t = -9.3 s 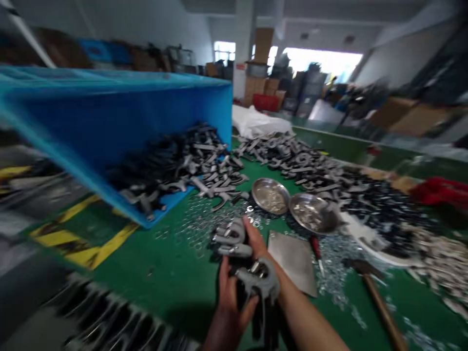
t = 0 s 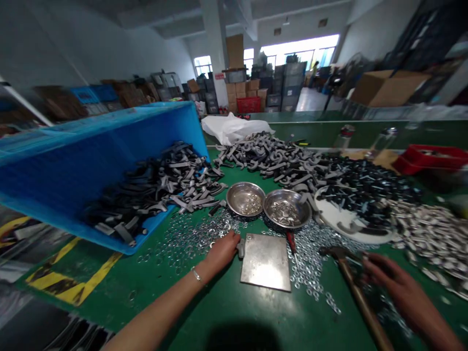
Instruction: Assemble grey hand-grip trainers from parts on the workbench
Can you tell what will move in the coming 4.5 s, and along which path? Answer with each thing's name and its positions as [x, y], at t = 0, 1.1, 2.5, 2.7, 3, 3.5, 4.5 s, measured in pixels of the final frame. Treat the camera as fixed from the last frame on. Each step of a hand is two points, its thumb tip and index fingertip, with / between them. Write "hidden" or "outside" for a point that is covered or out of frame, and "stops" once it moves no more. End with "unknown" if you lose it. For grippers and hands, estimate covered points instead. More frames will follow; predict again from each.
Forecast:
grey and black grip handle: [241, 248] [250, 262] hidden [238, 274] [245, 270] [252, 310] [235, 258]
small metal spring assembly: hidden [268, 265] [275, 262] [272, 271] [259, 279] [257, 282] [228, 251]
left hand: [235, 247]/[241, 244] [267, 265]/[265, 262] unknown

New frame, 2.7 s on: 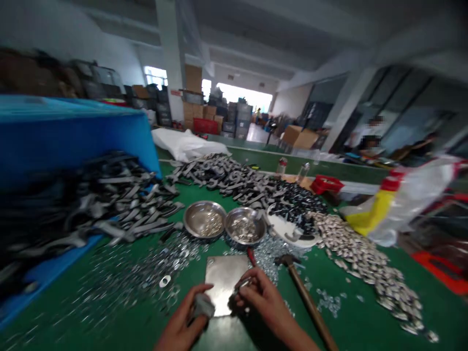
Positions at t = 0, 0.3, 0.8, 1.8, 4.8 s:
grey and black grip handle: [202, 307] [210, 299] [221, 345] [199, 288] hidden
small metal spring assembly: [240, 291] [227, 304] [226, 308] [190, 280] hidden
left hand: [208, 312]/[210, 286] [212, 308]/[213, 282] outside/[236, 316] [193, 280]/[199, 279] unknown
right hand: [242, 288]/[245, 284] [231, 295]/[236, 292] [221, 308]/[222, 309] [207, 283]/[201, 290] unknown

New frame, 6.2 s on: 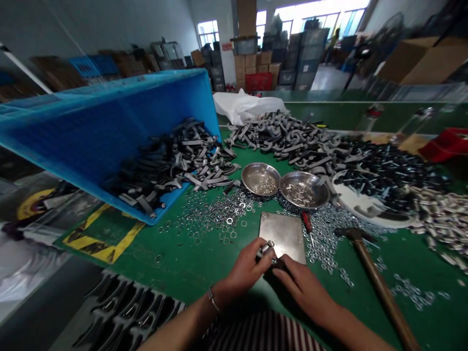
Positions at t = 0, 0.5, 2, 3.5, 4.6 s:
grey and black grip handle: [269, 255] [275, 255] [292, 225] [283, 233] [284, 234]
small metal spring assembly: [268, 247] [273, 251] hidden [291, 227] [292, 228]
wooden-handled claw hammer: [375, 277] [375, 277] [375, 277] [343, 291] [322, 232]
left hand: [270, 251]/[270, 253] [281, 252]/[281, 254] [299, 228]/[294, 220] [283, 220]/[280, 223] [295, 252]/[279, 213]
right hand: [276, 269]/[278, 276] [281, 258]/[277, 278] [317, 247]/[313, 246] [343, 294]/[334, 302] [317, 241]/[306, 227]

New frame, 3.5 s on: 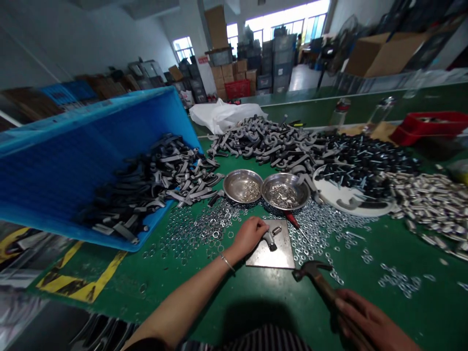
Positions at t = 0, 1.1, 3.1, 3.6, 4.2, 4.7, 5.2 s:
grey and black grip handle: [269, 239] [274, 241] hidden hidden [269, 286] [277, 291] [279, 298]
small metal spring assembly: [276, 231] [277, 233] hidden hidden [269, 259] [273, 255] [276, 259]
wooden-handled claw hammer: [329, 294] [305, 234] hidden [320, 258] stops
grey hooked grip handle: hidden hidden hidden hidden [170, 242] [250, 264] [255, 266]
left hand: [267, 225]/[265, 229] [282, 258]/[264, 219] [261, 160]/[264, 162] unknown
right hand: [331, 297]/[326, 305] [302, 243]/[291, 229] unknown

